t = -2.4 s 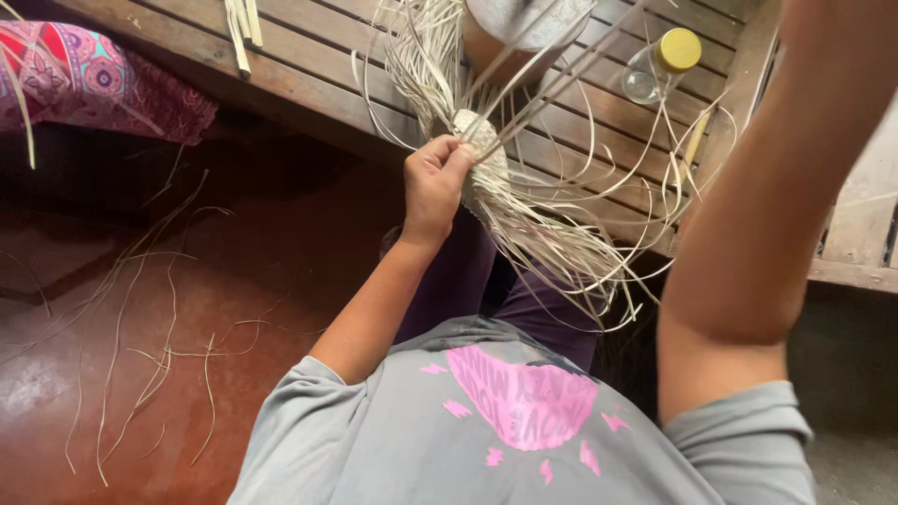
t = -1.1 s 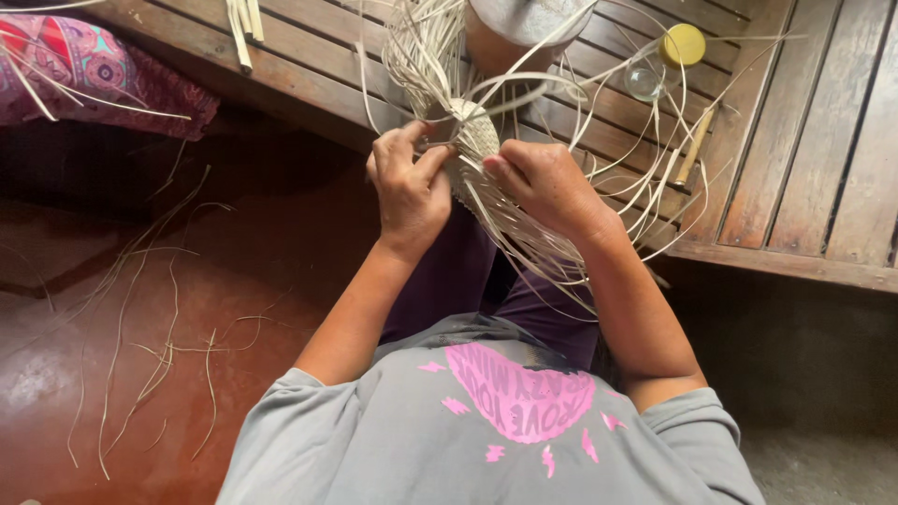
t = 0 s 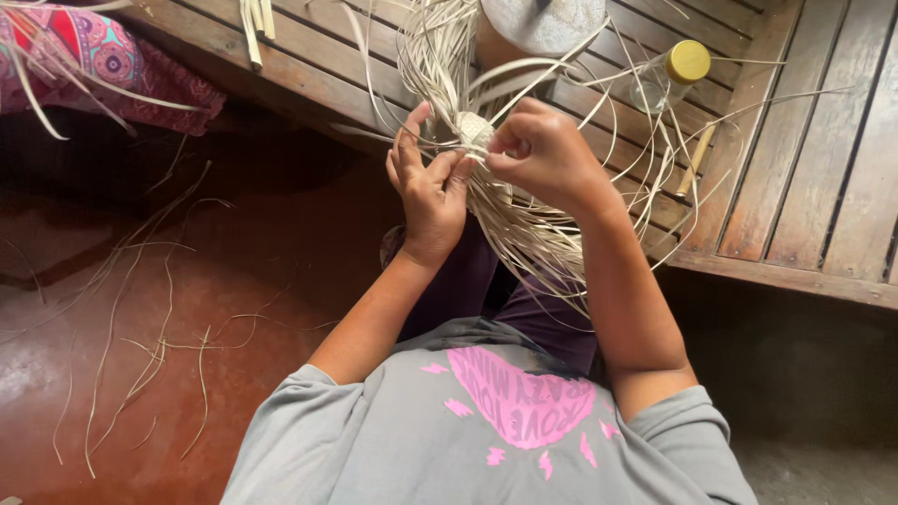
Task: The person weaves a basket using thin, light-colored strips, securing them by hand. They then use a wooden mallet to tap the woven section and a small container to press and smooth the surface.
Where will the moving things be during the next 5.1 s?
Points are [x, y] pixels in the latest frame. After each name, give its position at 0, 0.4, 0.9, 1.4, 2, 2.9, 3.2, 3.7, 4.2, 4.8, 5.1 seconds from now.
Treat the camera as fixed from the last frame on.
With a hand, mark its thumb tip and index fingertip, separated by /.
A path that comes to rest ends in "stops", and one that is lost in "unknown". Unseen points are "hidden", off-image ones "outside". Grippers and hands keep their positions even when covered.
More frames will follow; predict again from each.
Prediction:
woven straw basket with loose strips: [476, 151] [482, 158] [488, 154] [485, 155] [499, 160] [496, 163] [486, 155] [471, 151] [485, 152] [479, 150] [477, 152]
left hand: [472, 159]/[469, 164] [473, 167]/[477, 173] [480, 156]/[477, 148] [486, 159]/[486, 176] [523, 279]/[497, 286] [487, 172]/[493, 171] [483, 174]/[491, 175] [486, 172]/[495, 170] [485, 168]/[487, 168] [488, 171]/[485, 178] [464, 156]/[470, 165]
right hand: [493, 158]/[497, 162] [550, 132]/[550, 124] [531, 132]/[530, 134] [494, 129]/[505, 130] [344, 353]/[361, 361] [551, 164]/[549, 145] [496, 174]/[494, 170] [477, 158]/[477, 162] [507, 167]/[497, 174] [461, 149]/[472, 147] [508, 169]/[507, 165]

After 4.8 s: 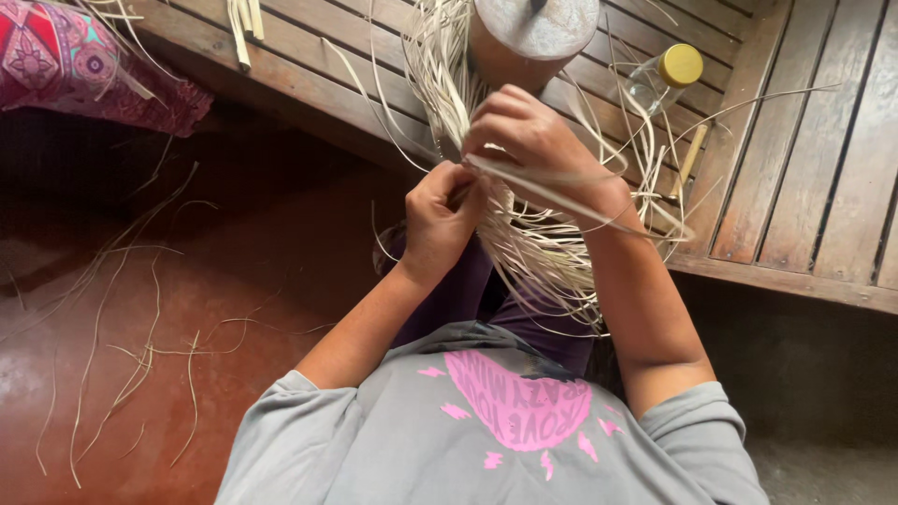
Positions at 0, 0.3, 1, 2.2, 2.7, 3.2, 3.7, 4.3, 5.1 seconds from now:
woven straw basket with loose strips: [477, 157] [474, 159] [478, 164] [462, 166] [461, 167] [485, 168] [477, 160] [482, 156] [498, 163]
left hand: [486, 178]/[483, 184] [461, 162]/[467, 172] [460, 150]/[462, 176] [457, 178]/[452, 178] [457, 178]/[452, 174] [473, 182]/[476, 187] [479, 163]/[475, 165] [474, 159]/[472, 160] [496, 146]/[490, 146]
right hand: [459, 157]/[470, 154] [507, 176]/[506, 172] [485, 201]/[510, 213] [485, 191]/[492, 185] [465, 168]/[490, 166] [623, 119]/[695, 41] [479, 171]/[471, 157] [406, 253]/[421, 248] [521, 182]/[510, 174]

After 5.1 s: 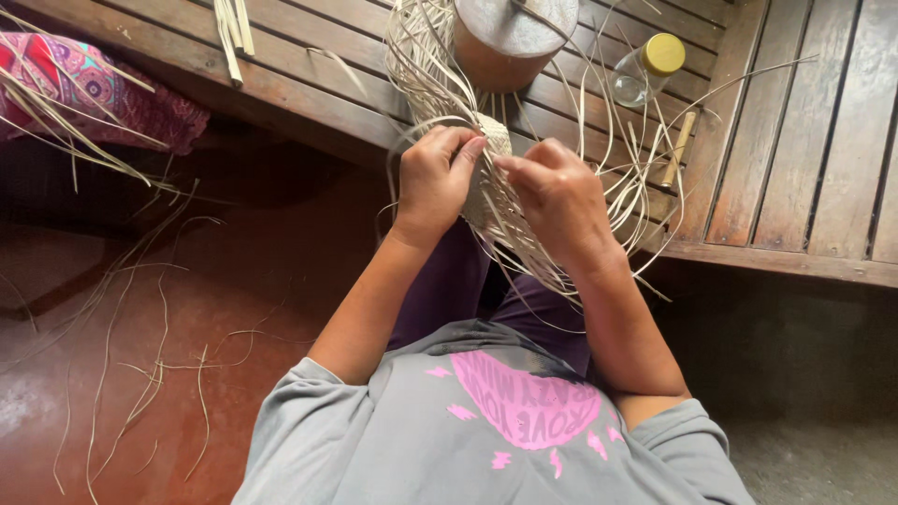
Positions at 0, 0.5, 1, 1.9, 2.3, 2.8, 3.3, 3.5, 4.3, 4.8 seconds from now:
woven straw basket with loose strips: [487, 157] [487, 160] [461, 152] [467, 153] [467, 156] [469, 163] [469, 170] [464, 165] [472, 159] [467, 154]
left hand: [485, 141]/[478, 142] [485, 155]/[481, 154] [481, 176]/[475, 178] [467, 155]/[461, 156] [440, 168]/[455, 181] [469, 166]/[459, 174] [471, 171]/[469, 180] [451, 167]/[460, 168] [487, 154]/[496, 149] [495, 151]/[494, 140]
right hand: [511, 175]/[500, 167] [505, 190]/[504, 158] [474, 164]/[476, 171] [499, 232]/[511, 223] [497, 227]/[505, 213] [500, 258]/[501, 227] [445, 142]/[448, 144] [489, 132]/[510, 136] [488, 109]/[468, 110] [499, 121]/[499, 125]

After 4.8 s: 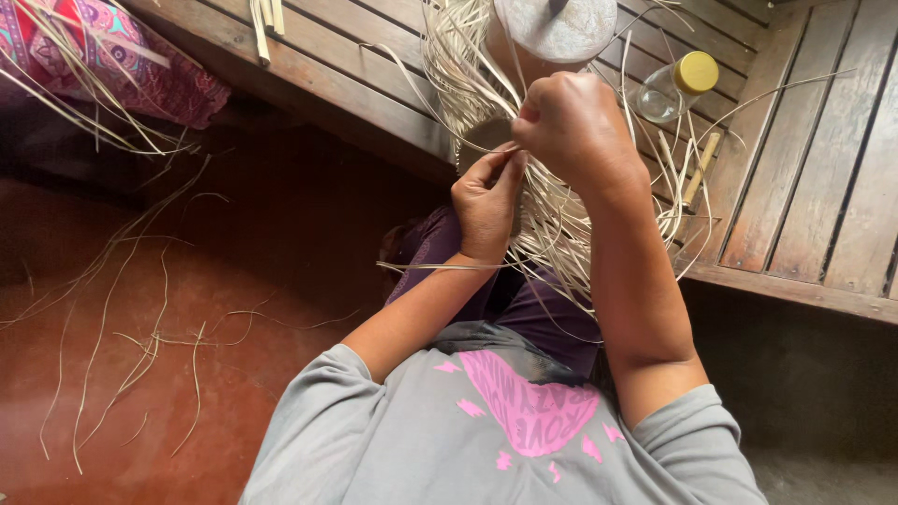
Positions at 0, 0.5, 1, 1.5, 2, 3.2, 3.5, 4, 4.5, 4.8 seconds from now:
woven straw basket with loose strips: [494, 157] [498, 163] [505, 165] [503, 157] [507, 157] [509, 175] stops
left hand: [522, 156]/[521, 145] [515, 150]/[511, 177] [509, 156]/[508, 169] [512, 143]/[502, 140] [524, 148]/[515, 140] [503, 173]/[508, 177] [515, 179]/[511, 191] [494, 168]/[501, 177] [501, 158]/[515, 160] [472, 165]/[488, 163]
right hand: [531, 126]/[530, 130] [495, 127]/[483, 126] [482, 160]/[483, 156] [508, 136]/[524, 129] [504, 104]/[500, 114] [501, 159]/[497, 150] [495, 150]/[504, 149] [612, 129]/[636, 114] [521, 213]/[538, 160] [523, 197]/[530, 190]

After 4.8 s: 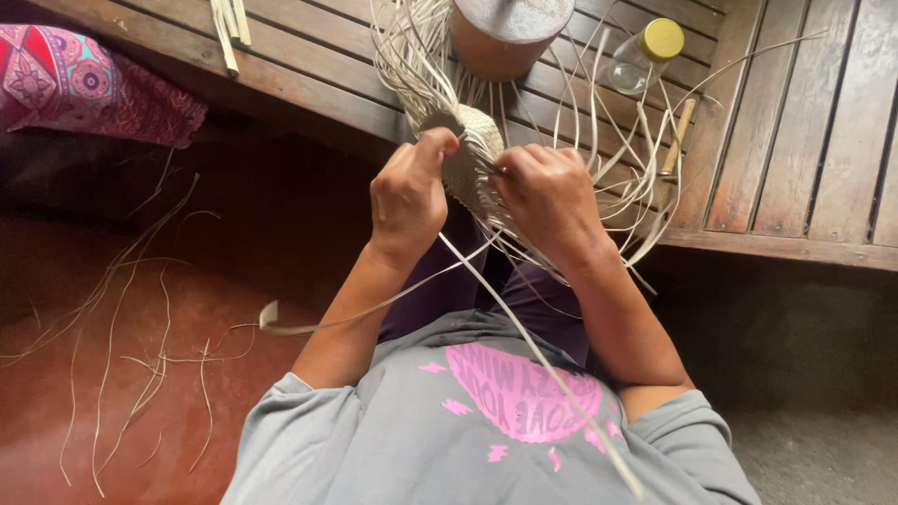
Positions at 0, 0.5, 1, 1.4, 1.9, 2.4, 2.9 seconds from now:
woven straw basket with loose strips: [471, 157] [467, 153] [458, 154] [463, 156] [481, 150] [494, 147] [539, 140]
left hand: [437, 152]/[453, 149] [464, 154]/[456, 157] [458, 149]/[455, 149] [427, 138]/[431, 141] [465, 102]/[458, 126] [531, 69]/[535, 75] [595, 6]/[602, 8]
right hand: [495, 179]/[501, 172] [479, 190]/[480, 176] [484, 135]/[483, 136] [488, 157]/[492, 151] [746, 101]/[847, 78] [679, 253]/[630, 224] [593, 165]/[593, 125]

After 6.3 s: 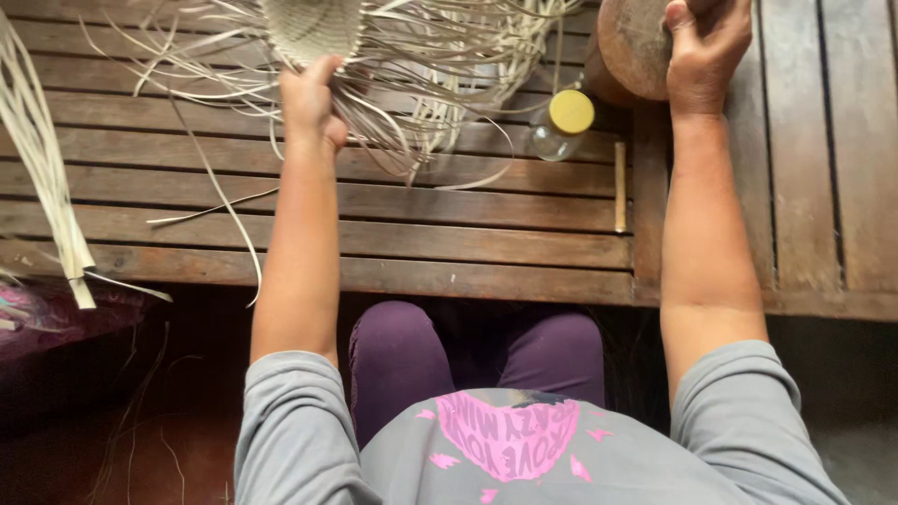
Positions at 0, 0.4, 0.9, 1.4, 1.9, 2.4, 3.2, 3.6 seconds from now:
woven straw basket with loose strips: [314, 21] [365, 29] [382, 41] [406, 56] [434, 170] [406, 167] [347, 236] hidden
brown cylindrical block with handle: [643, 49] [613, 49] [621, 54] [618, 76] [618, 76] [618, 76] [618, 76] hidden
left hand: [338, 56]/[326, 51] [380, 68]/[340, 43] [370, 40]/[306, 7] [377, 53]/[355, 20] [390, 190]/[373, 147] [358, 193]/[344, 163] [344, 225]/[329, 187] unknown
right hand: [675, 3]/[699, 1] outside outside unknown

